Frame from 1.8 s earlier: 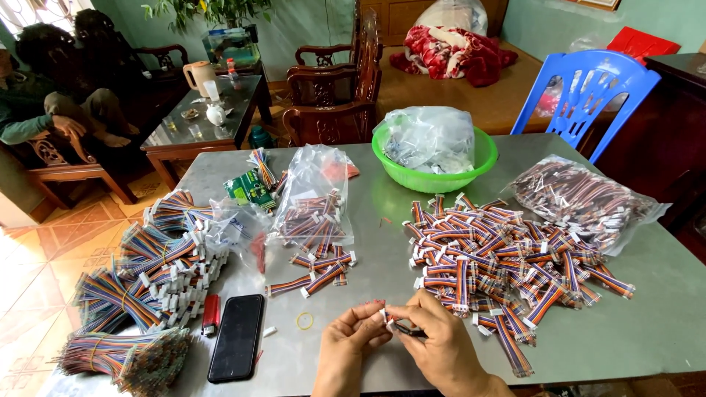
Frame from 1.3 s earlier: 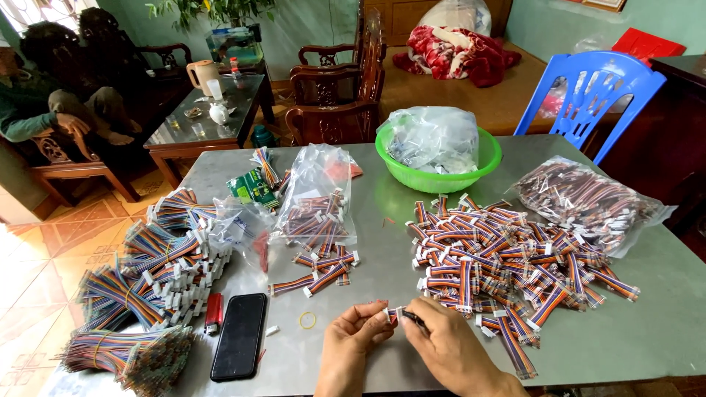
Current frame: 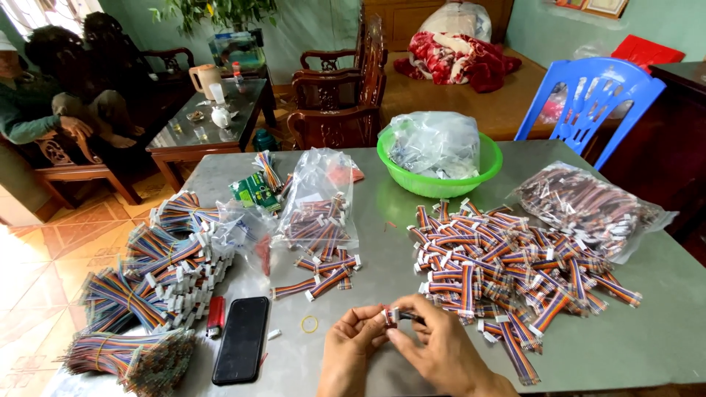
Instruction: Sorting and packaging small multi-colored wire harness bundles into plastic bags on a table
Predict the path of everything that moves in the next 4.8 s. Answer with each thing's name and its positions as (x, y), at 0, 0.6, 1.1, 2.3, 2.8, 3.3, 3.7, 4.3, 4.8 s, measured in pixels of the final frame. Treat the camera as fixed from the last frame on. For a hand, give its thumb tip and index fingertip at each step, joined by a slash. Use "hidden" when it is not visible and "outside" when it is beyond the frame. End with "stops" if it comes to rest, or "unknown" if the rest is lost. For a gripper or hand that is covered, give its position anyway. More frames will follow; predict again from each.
small black tool with white tip: (410, 316) (400, 325) (427, 278) (426, 336) (418, 341) (419, 327) (409, 331) (445, 272) (406, 321)
multicolored wire harness: (393, 316) (393, 318) (416, 276) hidden hidden hidden hidden hidden hidden
multicolored wire harness: (328, 283) (328, 283) (328, 283) (397, 303) (402, 323) (401, 322) (401, 324) (435, 270) hidden
multicolored wire harness: (295, 288) (295, 288) (295, 288) (295, 288) (295, 288) (295, 288) (295, 288) (295, 288) (304, 276)
left hand: (382, 316)/(382, 311) (387, 320)/(388, 311) (346, 300)/(339, 290) (373, 313)/(374, 301) (391, 325)/(393, 316) (391, 322)/(392, 315) (395, 327)/(395, 320) (336, 296)/(336, 278) (313, 286)/(308, 284)
right hand: (391, 332)/(393, 317) (398, 323)/(409, 332) (434, 292)/(438, 290) (409, 326)/(399, 320) (403, 332)/(395, 317) (411, 328)/(430, 340) (408, 332)/(422, 344) (439, 280)/(437, 265) (399, 328)/(389, 324)

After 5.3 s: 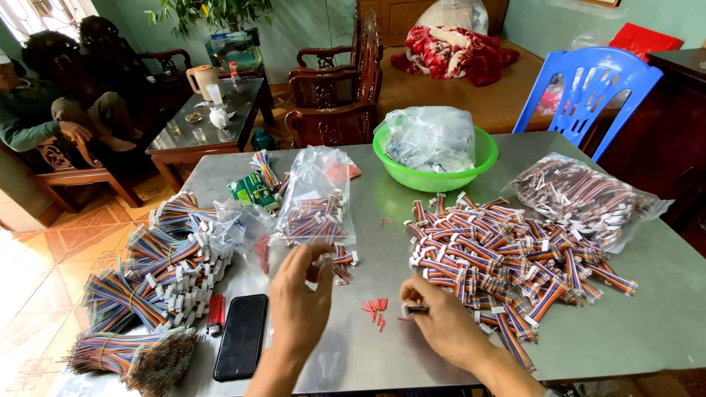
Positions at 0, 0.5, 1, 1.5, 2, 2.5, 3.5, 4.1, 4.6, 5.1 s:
small black tool with white tip: (416, 310) (417, 329) (418, 318) (418, 318) (404, 323) (413, 320) (434, 314) (413, 329) (402, 319) (404, 324)
multicolored wire harness: (321, 262) (395, 309) (398, 313) (398, 312) (397, 317) (450, 253) hidden hidden hidden hidden
multicolored wire harness: (342, 259) (342, 259) (342, 259) (342, 259) (342, 259) (341, 259) (380, 266) (395, 314) stops
left hand: (326, 262)/(332, 254) (379, 311)/(381, 300) (388, 313)/(394, 302) (385, 313)/(387, 304) (392, 321)/(392, 314) (369, 269)/(362, 255) (362, 289)/(361, 282) (383, 315)/(384, 303) (382, 318)/(386, 307) (388, 320)/(387, 311)
right hand: (406, 308)/(405, 307) (405, 317)/(397, 299) (391, 330)/(379, 303) (409, 317)/(424, 329) (403, 322)/(415, 333) (440, 273)/(453, 241) (432, 318)/(416, 311) (406, 321)/(396, 303) (386, 333)/(380, 300) (401, 324)/(413, 331)

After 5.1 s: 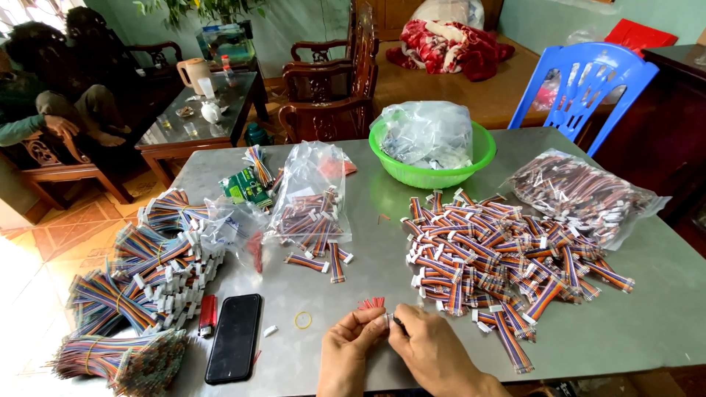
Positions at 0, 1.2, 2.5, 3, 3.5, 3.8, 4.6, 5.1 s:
small black tool with white tip: (399, 324) (381, 326) (403, 325) (410, 309) (396, 319) (407, 313) (390, 320) (413, 314)
multicolored wire harness: (307, 262) (311, 265) (387, 313) (391, 313) (388, 314) (397, 303) hidden hidden
left hand: (383, 320)/(382, 311) (325, 274)/(326, 274) (376, 311)/(378, 300) (378, 314)/(379, 307) (383, 316)/(383, 307) (380, 305)/(380, 299) (343, 270)/(326, 262) (345, 256)/(350, 253)
right hand: (396, 324)/(408, 331) (382, 334)/(378, 327) (402, 324)/(386, 303) (395, 322)/(396, 309) (398, 320)/(408, 328) (389, 329)/(396, 291) (393, 326)/(387, 322) (412, 322)/(402, 317)

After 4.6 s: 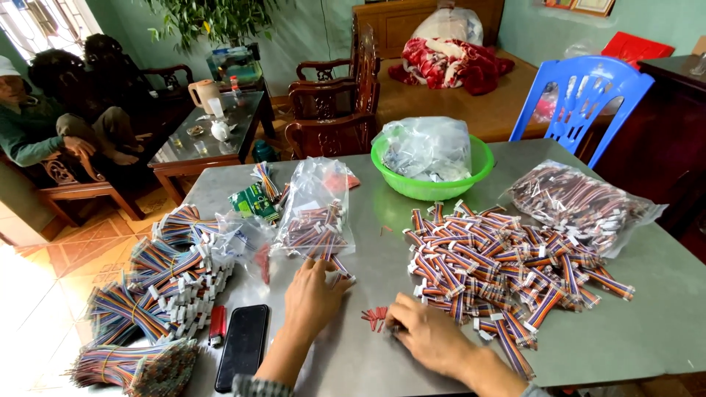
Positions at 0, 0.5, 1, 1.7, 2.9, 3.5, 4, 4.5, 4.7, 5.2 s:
small black tool with white tip: (395, 328) (418, 322) (421, 341) (403, 339) (431, 284) (384, 322) (417, 326) (410, 333) (405, 337) (409, 329)
multicolored wire harness: (331, 276) (345, 268) (388, 298) (390, 327) (427, 284) hidden hidden hidden hidden hidden
multicolored wire harness: (340, 268) (340, 268) (340, 268) (340, 268) (340, 268) (325, 266) (384, 300) (389, 323) (388, 321) (394, 322)
left hand: (350, 279)/(333, 272) (350, 265)/(355, 262) (377, 321)/(372, 312) (386, 325)/(391, 317) (370, 294)/(368, 269) (314, 280)/(324, 272) (359, 311)/(359, 296) (384, 325)/(388, 316) stops
right hand: (398, 333)/(392, 329) (417, 329)/(407, 325) (412, 328)/(400, 315) (398, 337)/(384, 315) (433, 289)/(432, 284) (385, 329)/(386, 321) (406, 333)/(393, 317) (398, 335)/(389, 319) (396, 340)/(384, 314) (403, 328)/(415, 337)

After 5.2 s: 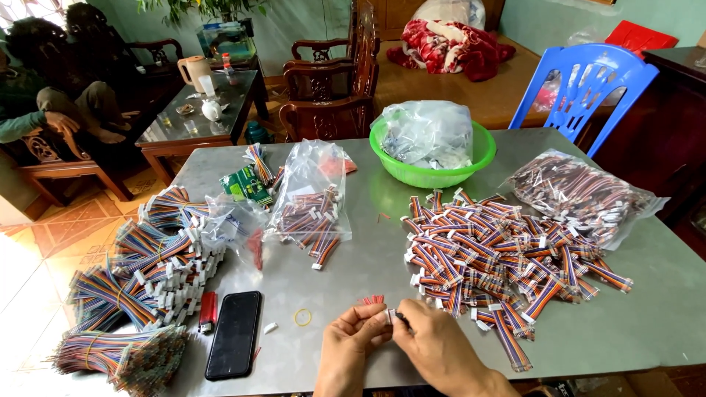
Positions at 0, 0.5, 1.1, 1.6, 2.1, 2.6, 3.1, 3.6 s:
small black tool with white tip: (404, 321) (404, 306) (391, 304) (376, 311) (405, 303) (399, 326) (407, 307) (392, 315)
multicolored wire harness: (325, 253) (325, 253) (327, 264) (335, 274) (360, 282) (386, 307) stops
left hand: (383, 315)/(384, 309) (378, 304)/(378, 299) (324, 277)/(316, 279) (330, 298)/(328, 295) (342, 292)/(337, 280) (374, 307)/(375, 298) (377, 306)/(378, 301) (381, 312)/(382, 305)
right hand: (398, 319)/(410, 329) (398, 313)/(401, 308) (388, 314)/(379, 306) (380, 314)/(378, 310) (398, 306)/(388, 303) (390, 312)/(384, 299) (396, 312)/(397, 314) (392, 313)/(398, 320)

